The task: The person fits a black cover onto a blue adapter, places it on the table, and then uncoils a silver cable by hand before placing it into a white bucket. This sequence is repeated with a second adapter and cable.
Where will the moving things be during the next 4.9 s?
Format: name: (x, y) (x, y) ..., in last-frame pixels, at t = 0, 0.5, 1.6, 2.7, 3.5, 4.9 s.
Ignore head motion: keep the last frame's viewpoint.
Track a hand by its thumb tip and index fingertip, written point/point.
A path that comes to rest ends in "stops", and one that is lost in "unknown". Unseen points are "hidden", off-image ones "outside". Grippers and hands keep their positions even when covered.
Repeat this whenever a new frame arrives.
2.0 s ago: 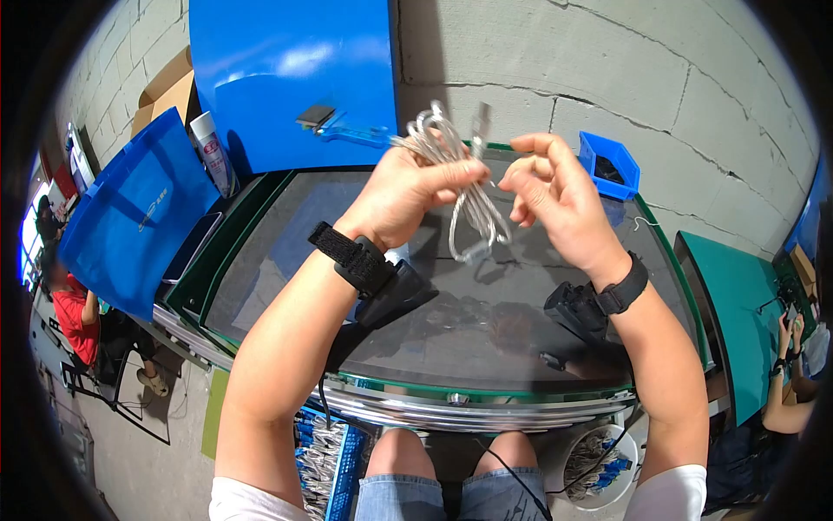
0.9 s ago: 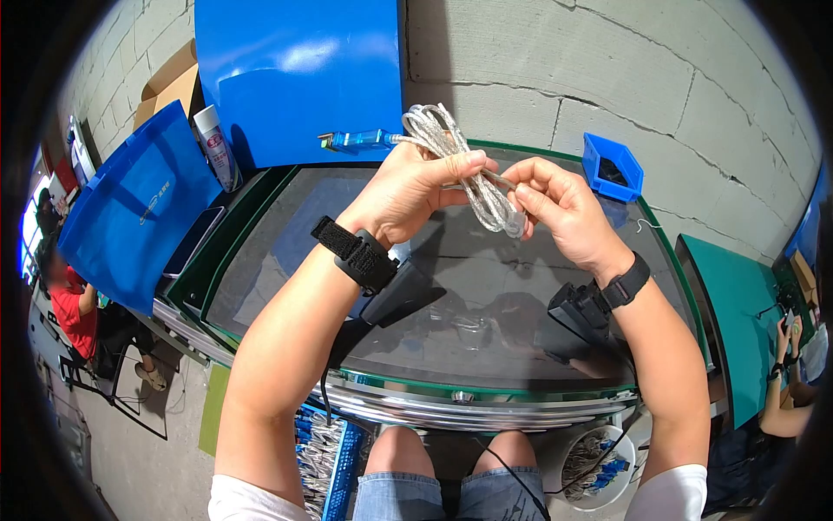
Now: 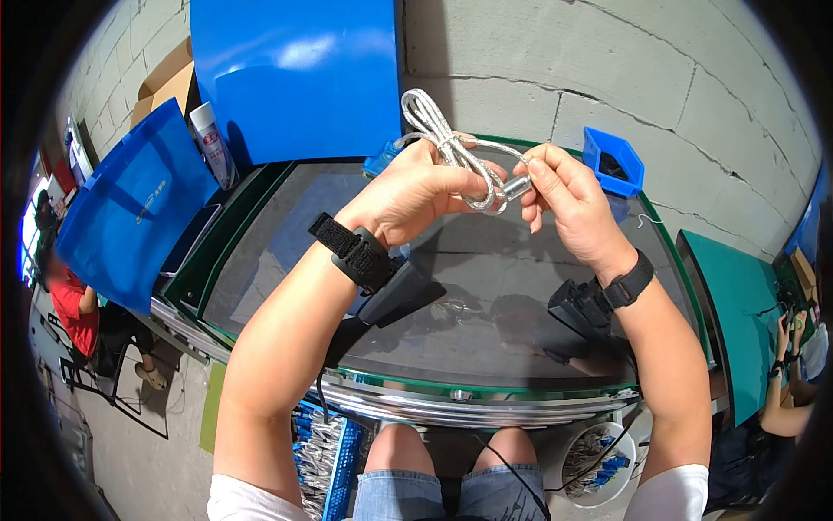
coiled silver cable with blue adapter: (448, 146) (447, 149) (450, 143) (468, 152) (477, 163) (481, 169)
left hand: (495, 170)/(481, 143) (498, 187)/(484, 156) (495, 195)/(479, 152) (506, 209)/(515, 178) (515, 232)/(514, 182) (506, 198)/(503, 191)
right hand: (532, 159)/(517, 175) (532, 158)/(518, 178) (538, 158)/(520, 180) (520, 185)/(511, 149) (499, 197)/(515, 168) (512, 205)/(502, 167)

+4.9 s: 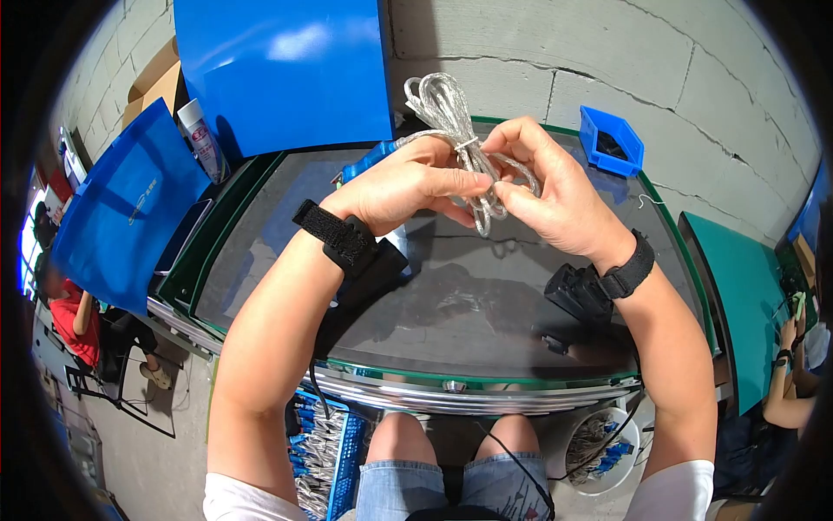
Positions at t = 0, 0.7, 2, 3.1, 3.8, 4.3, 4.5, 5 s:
coiled silver cable with blue adapter: (466, 146) (452, 141) (470, 163) (581, 214) (641, 459) (614, 448) (597, 459) (597, 459)
left hand: (493, 176)/(492, 169) (487, 189)/(490, 174) (488, 177)/(489, 197) (497, 226)/(501, 180) (446, 410)/(465, 328) (446, 403)/(468, 328) (390, 379)/(398, 332) (273, 420)/(270, 417)
right hand: (501, 184)/(488, 143) (508, 170)/(486, 151) (500, 159)/(487, 175) (576, 223)/(574, 220) (650, 441)/(645, 447) (609, 450)/(609, 447) (655, 411)/(666, 403) (635, 386)/(649, 357)

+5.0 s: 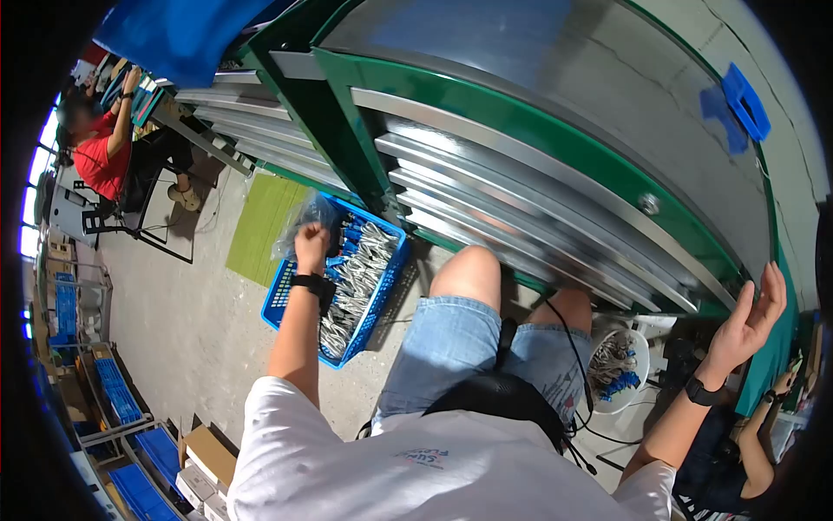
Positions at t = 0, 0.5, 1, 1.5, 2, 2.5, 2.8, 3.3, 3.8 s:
bunch of silver cables with blue adapters: hidden hidden (355, 274) (339, 278) (242, 215) outside outside outside outside
left hand: (327, 230)/(324, 226) (372, 267)/(361, 277) (370, 262)/(356, 276) (345, 272)/(344, 275) (259, 222)/(245, 200) (431, 1)/outside (428, 13)/outside (469, 25)/outside unknown
right hand: (756, 285)/(771, 266) (745, 228)/(743, 205) (736, 223)/(731, 207) (735, 219)/(727, 200) (736, 224)/(739, 209) (738, 229)/(744, 220) (734, 232)/(743, 223) (738, 230)/(745, 224) (743, 232)/(751, 225)

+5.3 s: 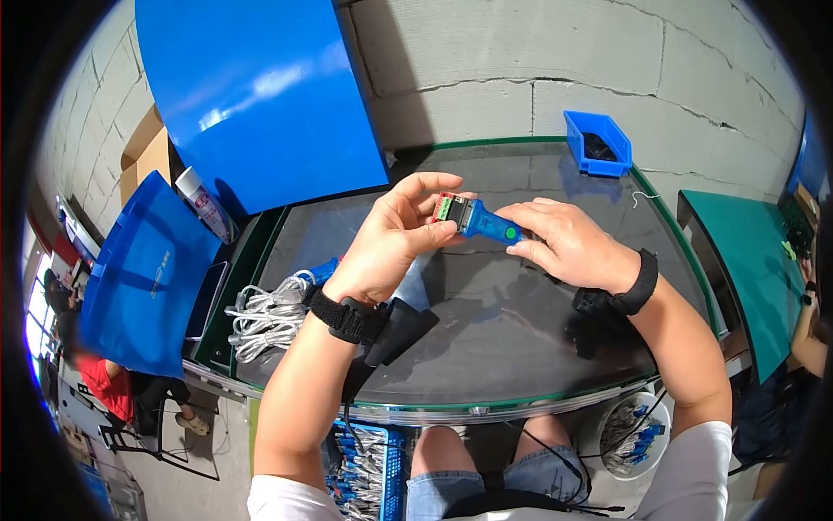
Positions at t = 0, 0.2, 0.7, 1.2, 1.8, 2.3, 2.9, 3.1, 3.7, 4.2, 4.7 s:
coiled silver cable with blue adapter: (515, 234) (519, 246) (525, 247) (528, 251) (529, 249) (530, 254) (529, 256) (530, 255) (531, 253) (527, 240) (528, 249)
red and green terminal block with black backing: (452, 211) (454, 218) (462, 234) (464, 237) (465, 237) (466, 239) (467, 241) (467, 239) (472, 240) (461, 223) (458, 235)
left hand: (462, 224)/(463, 187) (460, 235)/(464, 199) (471, 261)/(472, 222) (471, 261)/(472, 224) (471, 263)/(475, 224) (473, 264)/(476, 226) (473, 266)/(477, 228) (472, 265)/(476, 226) (476, 265)/(479, 221) (459, 217)/(448, 224) (450, 204)/(451, 242)
right hand: (512, 251)/(501, 221) (513, 260)/(509, 224) (521, 265)/(511, 234) (521, 266)/(513, 237) (522, 264)/(516, 234) (521, 270)/(516, 238) (522, 272)/(515, 240) (522, 271)/(515, 240) (519, 268)/(519, 231) (521, 234)/(513, 244) (524, 230)/(512, 254)

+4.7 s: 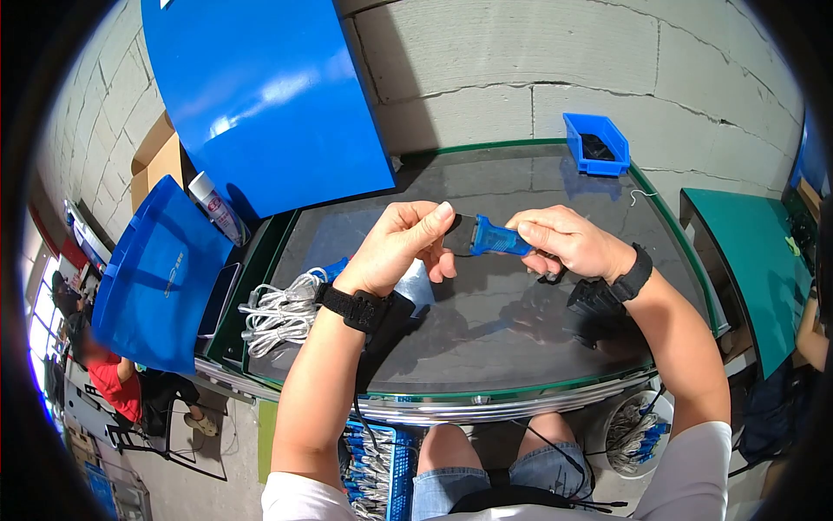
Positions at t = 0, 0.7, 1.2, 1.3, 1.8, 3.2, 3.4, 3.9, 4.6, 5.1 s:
coiled silver cable with blue adapter: (523, 244) (525, 226) (524, 227) (523, 226) (522, 227) (537, 205) (531, 216) (531, 224) stops
red and green terminal block with black backing: (457, 232) (461, 221) (454, 220) (453, 219) (450, 220) (435, 197) (440, 204) (448, 213) stops
left hand: (449, 203)/(451, 238) (468, 236)/(462, 203) (464, 226)/(455, 209) (464, 224)/(455, 208) (458, 217)/(455, 208) (420, 186)/(430, 170) (429, 196)/(442, 177) (436, 207)/(449, 184) (456, 228)/(450, 196) (460, 223)/(447, 196)
right hand: (519, 226)/(509, 249) (511, 244)/(507, 212) (508, 247)/(499, 211) (506, 245)/(499, 209) (505, 242)/(500, 215) (519, 218)/(514, 184) (513, 235)/(503, 196) (510, 243)/(502, 203) stops

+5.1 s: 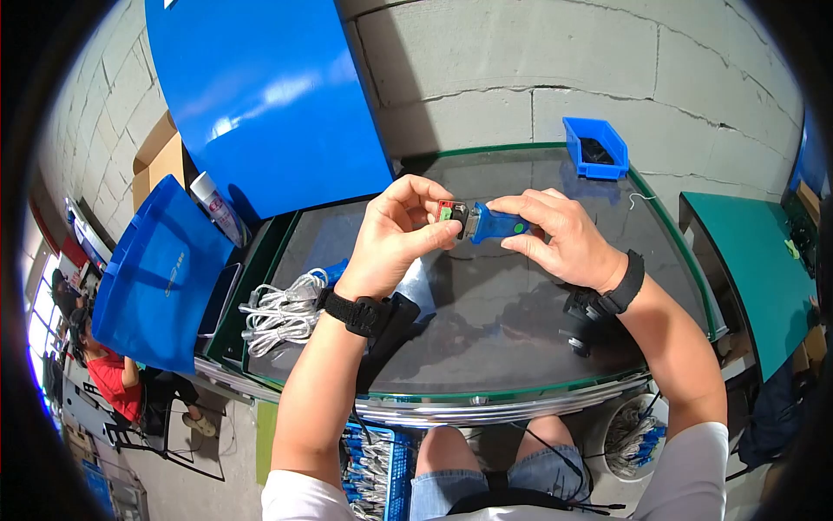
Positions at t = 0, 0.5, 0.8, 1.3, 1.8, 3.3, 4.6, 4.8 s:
coiled silver cable with blue adapter: (525, 228) (522, 234) (522, 239) (515, 234) (496, 217) (474, 212) (488, 224) (487, 224)
red and green terminal block with black backing: (452, 218) (452, 222) (456, 226) (446, 210) (412, 176) (382, 171) (385, 207) (381, 208)
left hand: (459, 226)/(447, 199) (459, 228)/(448, 207) (462, 232)/(451, 213) (458, 216)/(457, 198) (456, 219)/(456, 181) (462, 189)/(464, 189) (477, 227)/(492, 212) (480, 230)/(487, 221)
right hand: (509, 244)/(495, 209) (507, 252)/(495, 215) (507, 255)/(491, 219) (505, 253)/(494, 208) (507, 241)/(503, 228) (502, 257)/(481, 201) (506, 238)/(494, 193) (504, 245)/(492, 195)

